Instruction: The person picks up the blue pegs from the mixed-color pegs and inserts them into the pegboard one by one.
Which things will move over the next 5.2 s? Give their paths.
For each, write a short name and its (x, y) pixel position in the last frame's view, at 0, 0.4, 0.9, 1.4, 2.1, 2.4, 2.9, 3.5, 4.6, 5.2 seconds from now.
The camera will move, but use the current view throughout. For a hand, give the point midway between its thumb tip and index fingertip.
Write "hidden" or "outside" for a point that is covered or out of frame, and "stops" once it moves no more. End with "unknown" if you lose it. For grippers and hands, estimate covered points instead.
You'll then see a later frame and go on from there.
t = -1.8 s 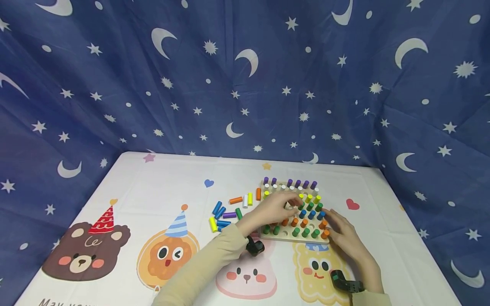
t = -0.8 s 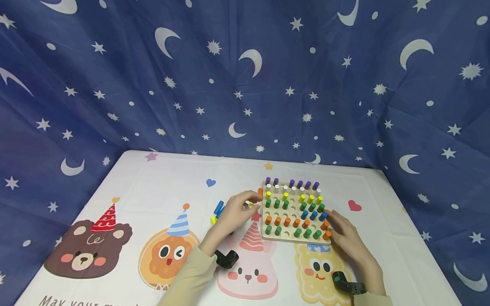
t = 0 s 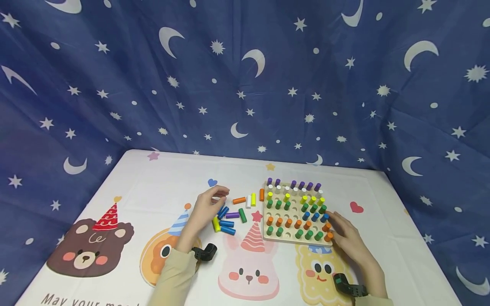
blue wooden peg: (221, 207) (221, 207) (221, 207) (224, 206) (221, 205) (219, 202) (221, 200) (231, 201) (258, 203) (276, 203)
left hand: (227, 195) (222, 198) (223, 201) (225, 205) (222, 205) (221, 203) (222, 202) (233, 203) (260, 204) (277, 204)

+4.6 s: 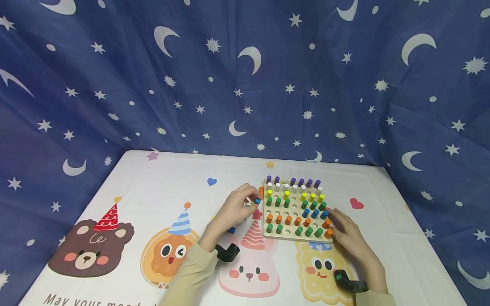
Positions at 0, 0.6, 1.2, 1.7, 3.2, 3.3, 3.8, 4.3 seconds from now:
blue wooden peg: (256, 201) (275, 201) (289, 203) (293, 205) (297, 208) stops
left hand: (259, 202) (276, 202) (291, 205) (294, 205) (299, 210) stops

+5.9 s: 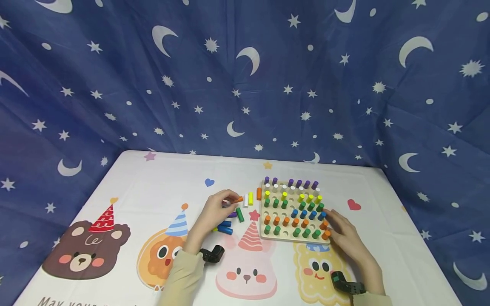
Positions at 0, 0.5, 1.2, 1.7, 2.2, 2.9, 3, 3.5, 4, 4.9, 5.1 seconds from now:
blue wooden peg: (220, 212) (220, 212) (223, 210) (223, 209) (223, 204) (231, 198) (232, 199) (244, 203) (256, 207) (274, 205) (277, 204)
left hand: (238, 201) (225, 201) (225, 207) (224, 208) (224, 203) (231, 198) (233, 198) (245, 202) (257, 208) (274, 206) (278, 205)

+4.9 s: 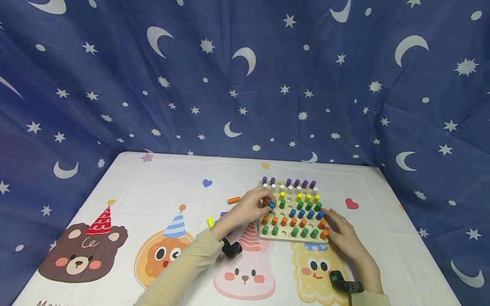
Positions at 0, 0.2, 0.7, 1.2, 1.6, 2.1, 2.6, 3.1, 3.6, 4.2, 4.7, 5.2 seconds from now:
blue wooden peg: (272, 205) (275, 205) (281, 207) (284, 208) (284, 209) stops
left hand: (272, 206) (275, 205) (282, 207) (284, 209) (285, 209) (285, 210) (285, 210) (285, 210) (284, 210) (276, 206) (255, 203) (237, 209)

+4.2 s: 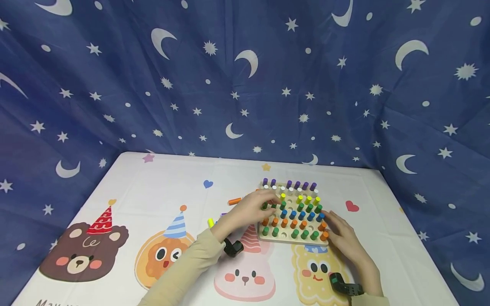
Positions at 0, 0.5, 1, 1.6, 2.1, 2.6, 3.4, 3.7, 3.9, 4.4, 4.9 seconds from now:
blue wooden peg: hidden hidden (226, 226) (226, 226) (226, 225) (226, 225) (227, 220) (231, 217) (234, 215) (243, 211) (256, 206)
left hand: (277, 207) (256, 204) (238, 210) (227, 218) (227, 222) (228, 224) (230, 221) (233, 217) (236, 215) (245, 211) (256, 207)

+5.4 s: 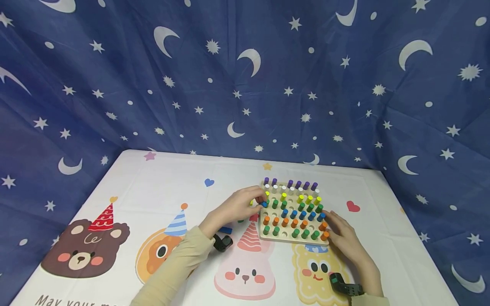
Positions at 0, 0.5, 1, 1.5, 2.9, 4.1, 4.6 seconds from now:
blue wooden peg: (264, 204) (269, 205) (273, 206) (276, 209) (276, 211) stops
left hand: (263, 205) (268, 205) (272, 206) (275, 208) (275, 210) (274, 207) (263, 207)

